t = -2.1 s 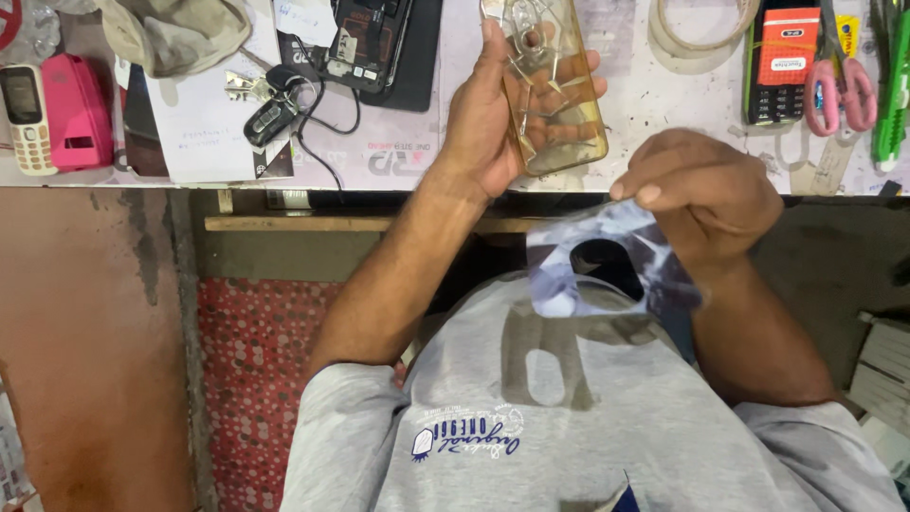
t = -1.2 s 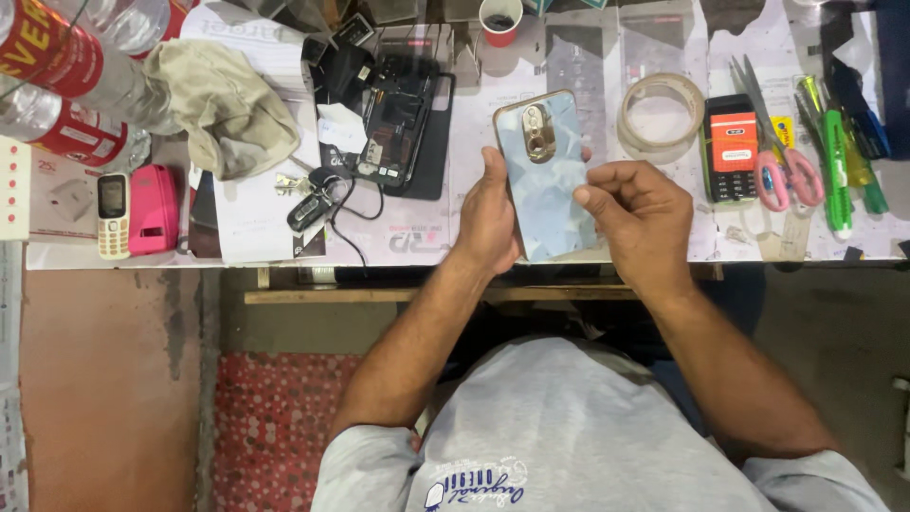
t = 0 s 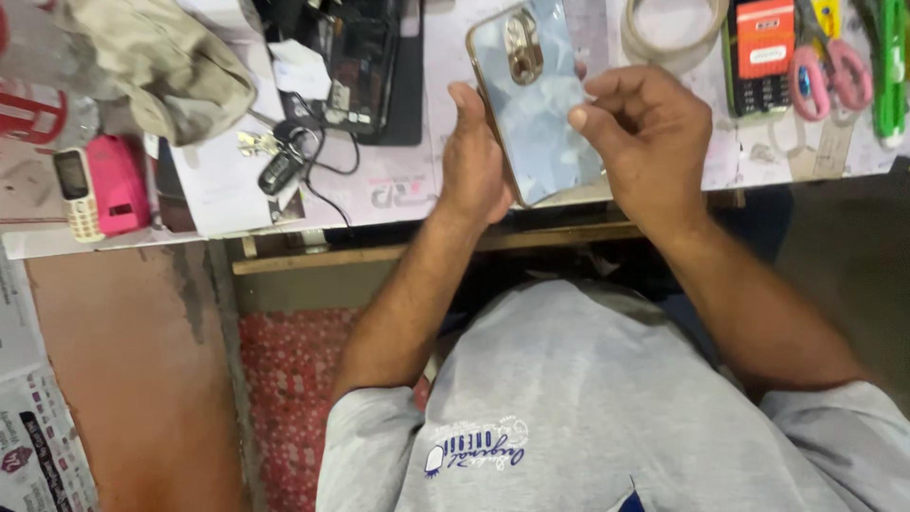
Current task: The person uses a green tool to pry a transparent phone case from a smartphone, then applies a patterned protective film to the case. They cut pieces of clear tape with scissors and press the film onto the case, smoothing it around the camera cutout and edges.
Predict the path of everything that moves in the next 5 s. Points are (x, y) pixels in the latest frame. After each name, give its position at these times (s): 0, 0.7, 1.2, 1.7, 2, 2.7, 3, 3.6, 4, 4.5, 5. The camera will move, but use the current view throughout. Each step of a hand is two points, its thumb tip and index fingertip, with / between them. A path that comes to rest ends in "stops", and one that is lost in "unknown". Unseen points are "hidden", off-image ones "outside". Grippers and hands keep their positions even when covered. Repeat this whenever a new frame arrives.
transparent gold-edged phone case: (529, 102) (526, 103) (531, 104) (540, 121) (548, 126) (557, 127) (561, 130) (564, 133) (569, 145) (571, 143) (575, 150)
blue patterned protective film: (540, 102) (532, 103) (533, 104) (542, 123) (550, 128) (558, 134) (562, 139) (563, 150) (565, 163) stops
left hand: (453, 89)/(558, 60) (538, 113)/(554, 58) (529, 108)/(542, 72) (534, 130)/(550, 97) (542, 128)/(554, 90) (530, 94)/(528, 90) (535, 89)/(534, 81) (545, 98)/(543, 92) (559, 109)/(557, 88) (563, 109)/(563, 88) (572, 112)/(572, 94)
right hand: (577, 114)/(592, 91) (568, 112)/(584, 90) (557, 123)/(577, 80) (559, 83)/(596, 15) (558, 67)/(557, 45) (589, 90)/(593, 79) (584, 92)/(589, 58) (575, 91)/(578, 72) (581, 110)/(597, 55) (588, 96)/(599, 87) (585, 112)/(610, 83)

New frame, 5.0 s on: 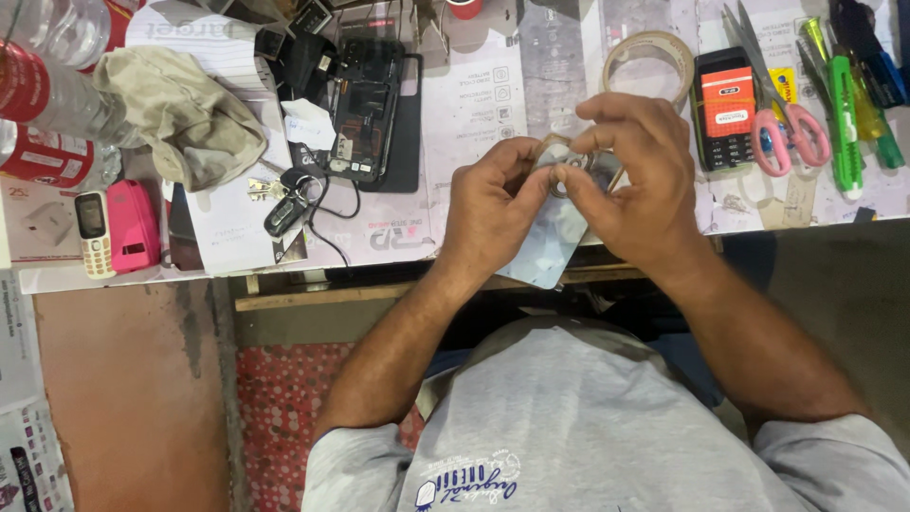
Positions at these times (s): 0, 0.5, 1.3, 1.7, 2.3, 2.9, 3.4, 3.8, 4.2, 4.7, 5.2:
left hand: (554, 170)/(555, 153) (559, 170)/(557, 159) (545, 162)/(546, 159) (542, 159)/(543, 157) (540, 173)/(544, 157) (545, 175)/(549, 151) (542, 184)/(550, 162) (542, 179)/(546, 162) (539, 178)/(546, 161) (535, 161)/(533, 152) (536, 165)/(535, 160)
right hand: (565, 171)/(585, 148) (570, 166)/(581, 157) (562, 159)/(574, 151) (553, 150)/(576, 133) (552, 153)/(550, 137) (551, 152)/(548, 146) (551, 164)/(559, 153) (543, 164)/(549, 145) (544, 160)/(537, 148) (542, 148)/(548, 148) (539, 150)/(546, 142)

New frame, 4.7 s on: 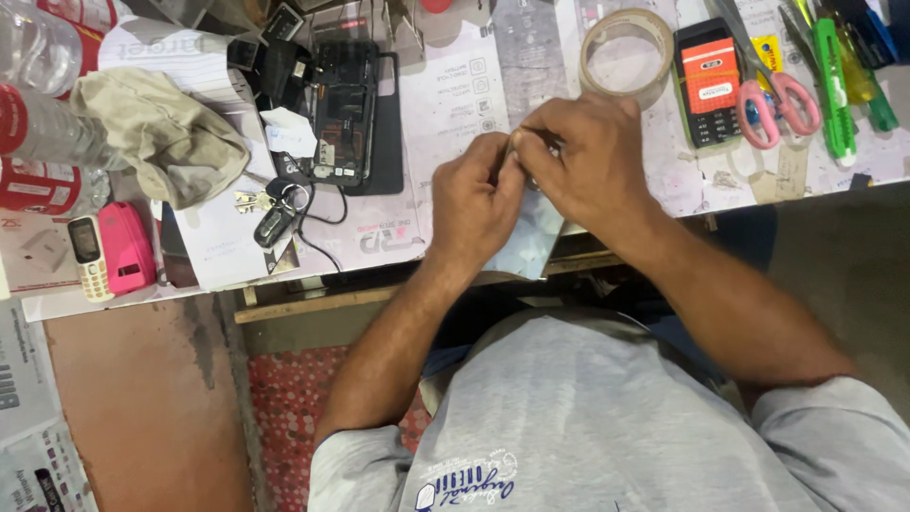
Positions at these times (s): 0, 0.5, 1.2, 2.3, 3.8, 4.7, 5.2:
transparent gold-edged phone case: (533, 199) (534, 198) (523, 190) (531, 203) (497, 154) (515, 140) (515, 138)
blue patterned protective film: (532, 212) (532, 208) (525, 195) (534, 210) (498, 155) (516, 141) (516, 139)
left hand: (518, 152)/(515, 142) (519, 155)/(517, 150) (508, 150)/(487, 112) (519, 145)/(520, 139) (455, 107)/(445, 81) (509, 166)/(504, 133) (507, 158)/(505, 136)
right hand: (522, 137)/(529, 137) (521, 139)/(527, 131) (540, 142)/(534, 135) (530, 136)/(539, 118) (548, 205)/(534, 162) (566, 185)/(559, 166) (560, 178)/(553, 155)

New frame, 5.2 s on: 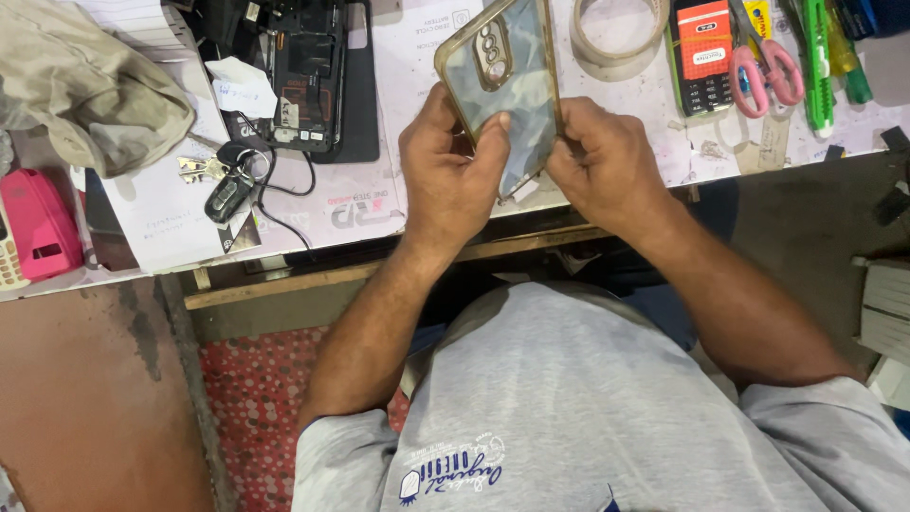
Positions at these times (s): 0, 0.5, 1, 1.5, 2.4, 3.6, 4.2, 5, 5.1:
transparent gold-edged phone case: (508, 97) (509, 99) (520, 97) (499, 97) (505, 78) (522, 136) (514, 131) (520, 122) (522, 121)
blue patterned protective film: (509, 98) (510, 100) (522, 99) (501, 98) (507, 80) (522, 136) (514, 131) (520, 122) (522, 121)
left hand: (502, 118)/(499, 94) (500, 118)/(495, 90) (513, 125)/(507, 92) (496, 110)/(492, 90) (500, 94)/(499, 83) (449, 161)/(452, 135) (449, 172)/(429, 150) (446, 145)/(439, 142) (448, 147)/(441, 143)
right hand: (551, 143)/(545, 118) (569, 166)/(537, 135) (562, 137)/(564, 118) (569, 143)/(555, 116) (548, 147)/(548, 106) (514, 226)/(532, 223) (483, 188)/(448, 153) (465, 131)/(455, 119) (466, 131)/(457, 118)

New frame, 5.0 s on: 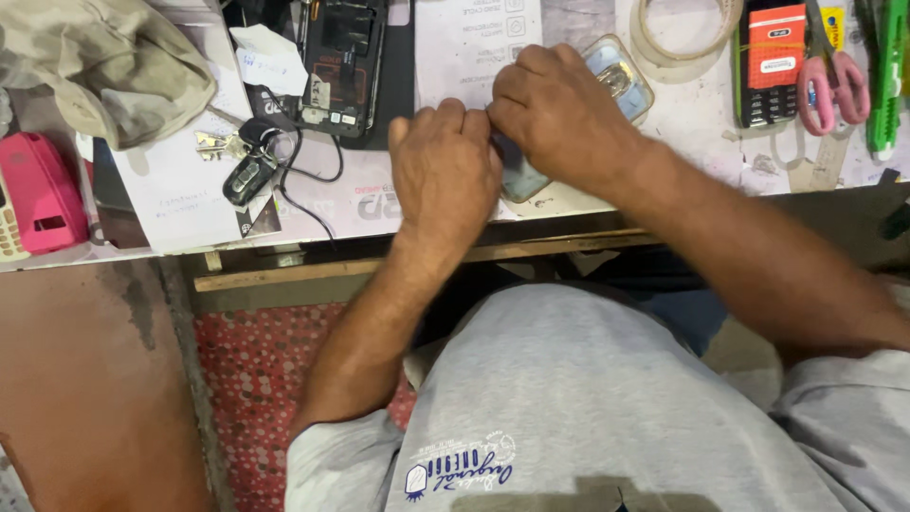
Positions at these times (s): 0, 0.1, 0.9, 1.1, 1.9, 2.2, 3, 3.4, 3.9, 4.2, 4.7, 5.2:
transparent gold-edged phone case: (569, 121) (570, 121) (551, 139) (548, 137) (551, 154) (548, 152) (526, 110) (532, 111) (528, 117) (534, 119) (539, 126) (530, 122)
blue patterned protective film: (569, 121) (570, 121) (551, 139) (548, 137) (551, 154) (548, 152) (525, 111) (532, 113) (528, 118) (534, 121) (539, 127) (530, 124)
left hand: (486, 140)/(480, 136) (488, 141)/(481, 137) (472, 153)/(471, 147) (469, 153)/(472, 143) (521, 131)/(492, 128) (519, 128)/(508, 123) (516, 108)/(493, 81) (525, 102)/(503, 79) (522, 106)/(515, 80) (530, 112)/(525, 86) (534, 116)/(529, 101) (528, 109)/(522, 96)
right hand: (508, 126)/(499, 113) (509, 126)/(500, 112) (579, 77)/(570, 73) (603, 69)/(601, 64) (569, 83)/(565, 62) (554, 55)/(552, 40) (568, 67)/(562, 23) (584, 35)/(586, 5) (566, 38)/(560, 9) (556, 48)/(544, 5) (539, 36)/(529, 35) (534, 20)/(535, 30)

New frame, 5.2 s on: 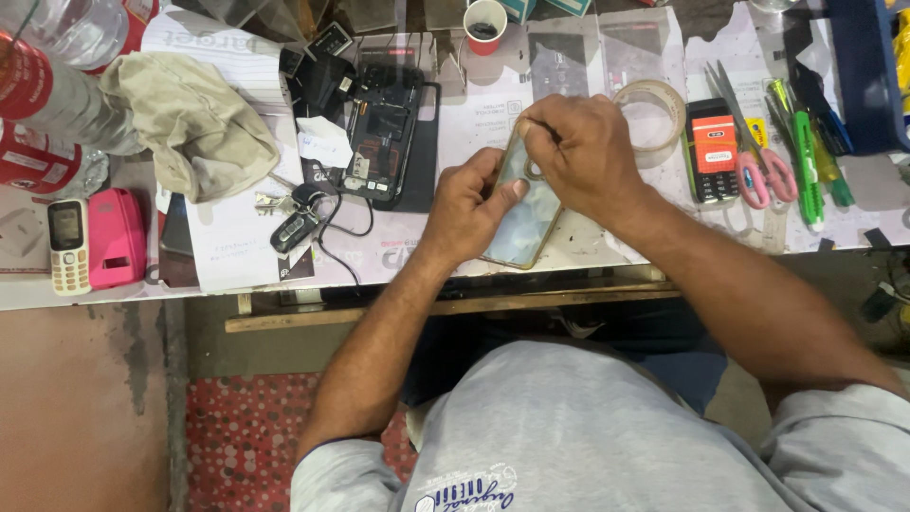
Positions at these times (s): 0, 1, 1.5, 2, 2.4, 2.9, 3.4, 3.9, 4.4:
transparent gold-edged phone case: (526, 195) (515, 203) (516, 209) (513, 207) (517, 194) (526, 192) (529, 189) (527, 166) (535, 160)
blue patterned protective film: (526, 196) (515, 204) (516, 211) (513, 208) (517, 195) (526, 193) (529, 191) (527, 166) (535, 160)
left hand: (525, 185)/(520, 176) (506, 131)/(516, 139) (514, 134)/(520, 137) (513, 132)/(520, 133) (515, 160)/(522, 139) (515, 177)/(522, 170) (516, 187)/(516, 185) (487, 172)/(483, 168) (490, 174)/(481, 158)
right hand: (528, 121)/(529, 129) (533, 148)/(530, 136) (540, 133)/(528, 127) (544, 142)/(530, 134) (550, 132)/(539, 121) (532, 144)/(533, 124) (543, 118)/(547, 127) (577, 109)/(577, 118) (549, 137)/(579, 118)

